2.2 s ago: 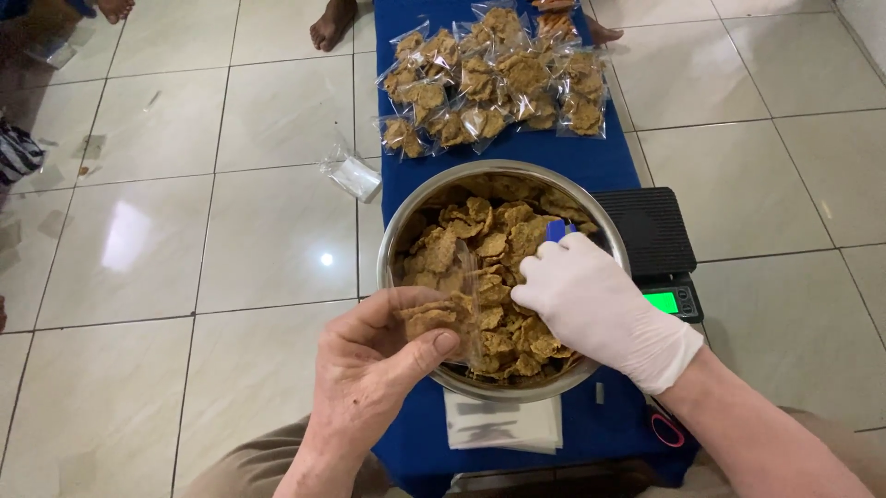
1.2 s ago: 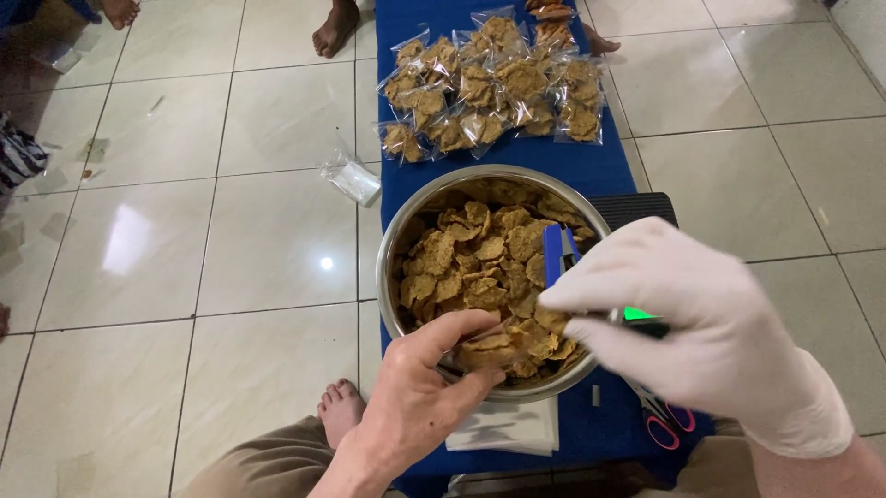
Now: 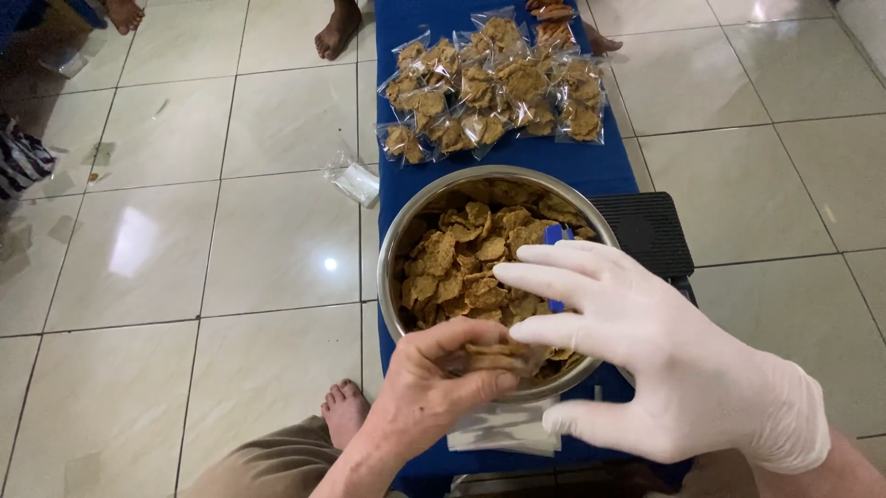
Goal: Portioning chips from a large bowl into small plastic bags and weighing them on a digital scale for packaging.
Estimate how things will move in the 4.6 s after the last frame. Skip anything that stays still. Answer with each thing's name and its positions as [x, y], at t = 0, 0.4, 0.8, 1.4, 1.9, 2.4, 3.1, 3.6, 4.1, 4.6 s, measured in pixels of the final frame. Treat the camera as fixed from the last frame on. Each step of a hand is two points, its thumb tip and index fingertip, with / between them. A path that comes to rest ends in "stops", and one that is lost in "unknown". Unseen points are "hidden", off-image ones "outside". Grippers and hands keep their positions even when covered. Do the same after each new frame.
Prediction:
clear plastic bag of chips: [496, 356] [498, 354] [503, 353] [507, 364] [516, 355] [500, 356] [503, 362] [498, 351] [497, 351] [505, 351]
left hand: [512, 389]/[514, 343] [515, 385]/[517, 347] [518, 381]/[517, 343] [522, 395]/[509, 365] [514, 385]/[505, 318] [472, 341]/[479, 311] [494, 333]/[492, 320] [473, 320]/[480, 299] [459, 330]/[467, 321] [462, 339]/[474, 320]
right hand: [563, 427]/[513, 340] [554, 382]/[535, 358] [545, 370]/[525, 346] [551, 374]/[543, 354] [572, 361]/[544, 284] [528, 330]/[513, 310] [521, 340]/[503, 302] [532, 321]/[516, 297] [545, 316]/[532, 305] [546, 306]/[531, 301]

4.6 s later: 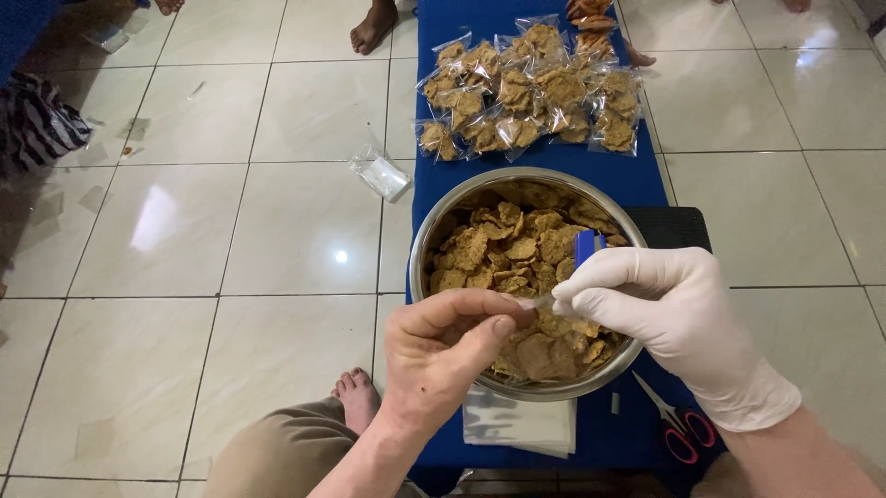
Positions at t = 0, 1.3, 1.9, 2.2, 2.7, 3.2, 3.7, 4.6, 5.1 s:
clear plastic bag of chips: [540, 343] [537, 342] [544, 343] [547, 345] [567, 340] [547, 342] [537, 341] [499, 310] [513, 318]
blue stapler: [588, 248] [588, 248] [588, 248] [588, 248] [588, 248] [588, 248] [588, 248] [574, 256] [624, 228]
left hand: [500, 329]/[513, 311] [499, 327]/[508, 316] [504, 335]/[518, 323] [509, 336]/[524, 325] [523, 346]/[528, 325] [523, 323]/[532, 305] [519, 319]/[524, 309] [478, 289]/[483, 284] [512, 306]/[516, 307]
right hand: [582, 303]/[567, 297] [576, 318]/[557, 304] [573, 302]/[563, 274] [580, 300]/[569, 273] [587, 302]/[571, 275] [561, 305]/[546, 284] [550, 312]/[535, 290] [565, 279]/[602, 207] [643, 242]/[604, 194]

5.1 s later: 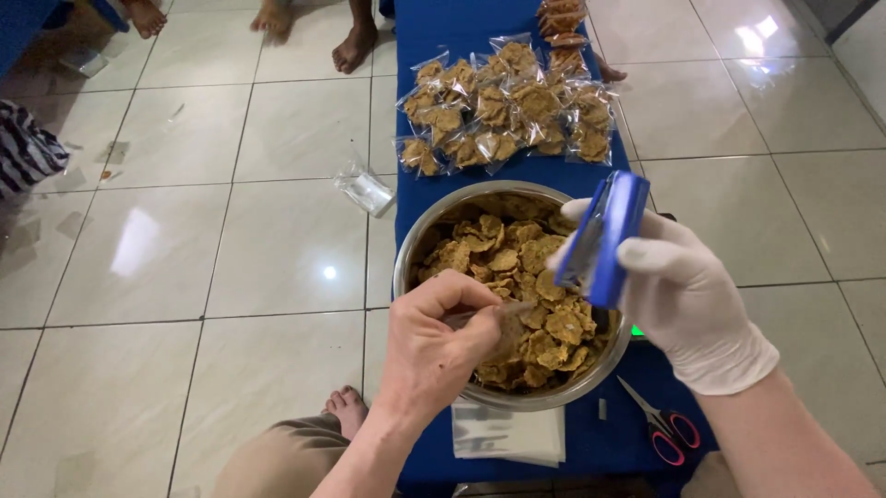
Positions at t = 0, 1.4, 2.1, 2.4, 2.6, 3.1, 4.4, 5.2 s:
clear plastic bag of chips: [498, 329] [507, 343] [512, 347] [516, 350] [518, 343] [524, 337] [526, 350] [524, 351]
blue stapler: [604, 238] [552, 276] [553, 278] [558, 274] [570, 266] [584, 258] [558, 273] [559, 276]
left hand: [497, 317]/[502, 318] [514, 329]/[510, 332] [517, 328]/[513, 331] [520, 329]/[525, 327] [519, 321]/[518, 318] [504, 314]/[504, 314] [513, 325]/[518, 320] [513, 324]/[514, 320]
right hand: [622, 251]/[583, 205] [550, 308]/[536, 253] [547, 311]/[537, 260] [548, 306]/[542, 258] [561, 300]/[557, 248] [572, 290]/[573, 247] [551, 305]/[544, 248] [553, 307]/[545, 250]

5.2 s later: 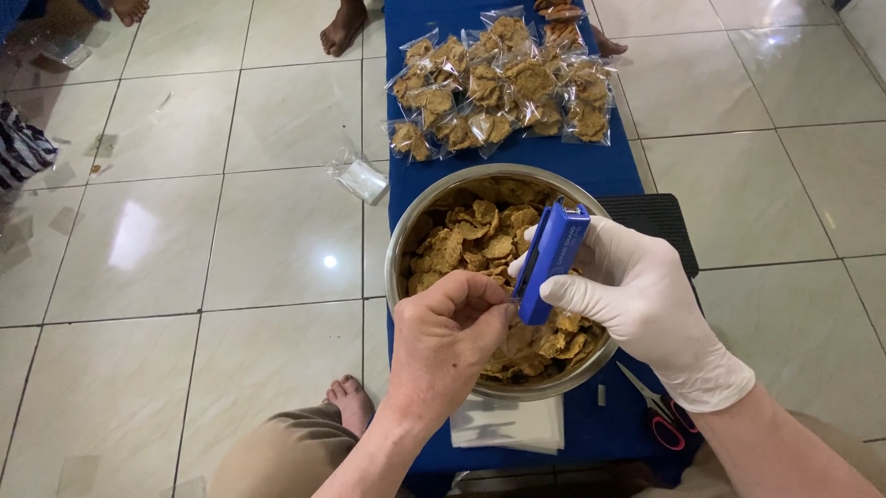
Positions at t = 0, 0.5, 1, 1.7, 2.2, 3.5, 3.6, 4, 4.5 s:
clear plastic bag of chips: [518, 339] [517, 339] [518, 338] [514, 317] [517, 323] [523, 317] [516, 305] [537, 252] [561, 166]
blue stapler: [551, 261] [551, 260] [549, 262] [593, 239] [560, 254] [561, 276] stops
left hand: [506, 312]/[507, 309] [507, 313]/[509, 310] [507, 315]/[508, 311] [477, 290]/[485, 277] [472, 281]/[475, 273] [494, 297]/[499, 286] [481, 288]/[486, 280] [463, 279]/[459, 247] [521, 338]/[519, 326]
right hand: [545, 294]/[537, 235] [546, 294]/[539, 234] [545, 287]/[536, 232] [590, 255]/[597, 222] [561, 267]/[576, 258] [560, 296]/[538, 276] [548, 318]/[526, 270] [563, 288]/[547, 245] [598, 197]/[594, 159]

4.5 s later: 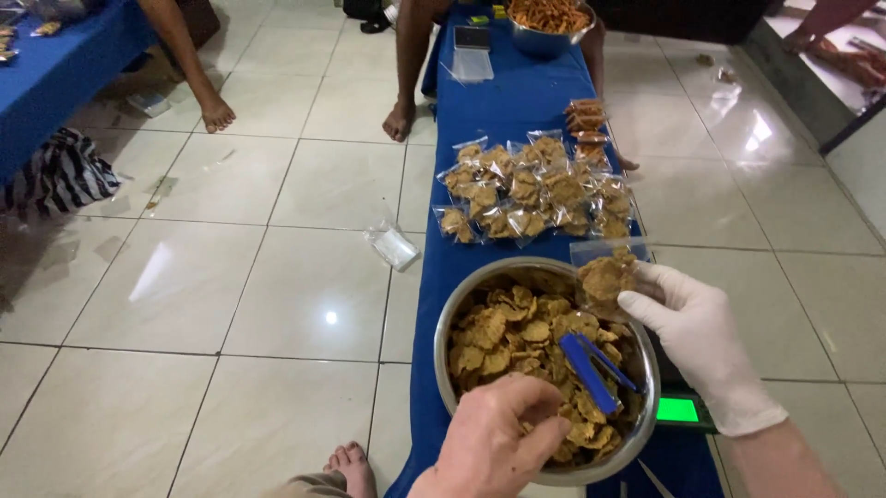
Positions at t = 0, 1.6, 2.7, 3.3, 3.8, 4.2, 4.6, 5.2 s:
clear plastic bag of chips: [606, 277] [514, 205] [523, 195] stops
left hand: [556, 427]/[554, 415] [517, 365]/[513, 380] outside/[530, 493] outside/[502, 493] outside/[502, 491] outside outside outside
right hand: [628, 301]/[624, 266] [542, 205]/[546, 216] [578, 460]/[573, 423] [579, 468]/[572, 434] [579, 468]/[570, 436] [580, 469]/[571, 440] stops

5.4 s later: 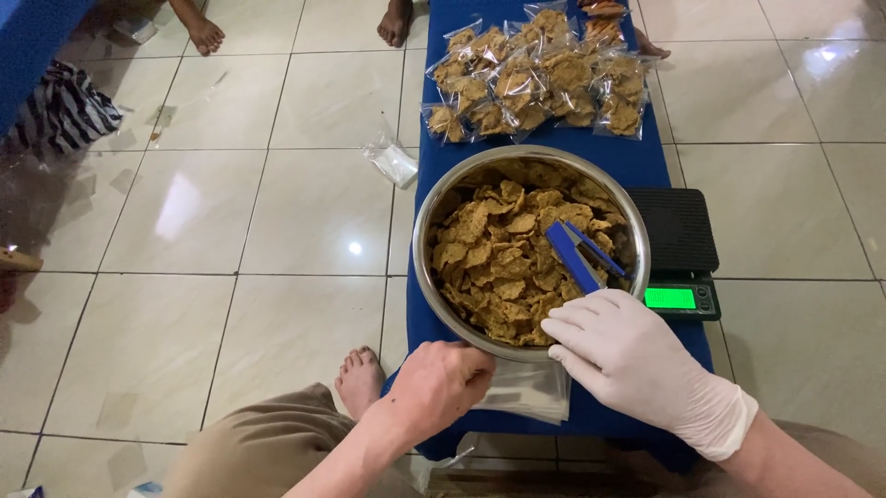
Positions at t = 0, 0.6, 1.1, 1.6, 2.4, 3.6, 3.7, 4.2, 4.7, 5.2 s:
small clear plastic bag: [525, 380] [522, 369] [525, 360] [514, 317] [518, 353] [467, 297] [479, 302] [513, 314] [505, 316] [501, 318]
bunch of golden chips: hidden hidden hidden hidden hidden [492, 253] [494, 267] [516, 293] [504, 295] [497, 308]
left hand: [480, 379]/[476, 384] [483, 367]/[493, 364] [490, 364]/[493, 368] [482, 345]/[474, 354] [512, 369]/[508, 371] [443, 280]/[433, 295] [455, 275]/[443, 294] [517, 314]/[500, 310] [494, 309]/[494, 267] [498, 331]/[503, 318]
right hand: [559, 352]/[550, 326] [560, 368]/[553, 357] [570, 350]/[557, 341] [589, 296]/[590, 262] [546, 359]/[550, 371] [519, 262]/[511, 239] [520, 280]/[514, 254] [538, 297]/[513, 273] [522, 318]/[504, 288] [532, 302]/[506, 291]

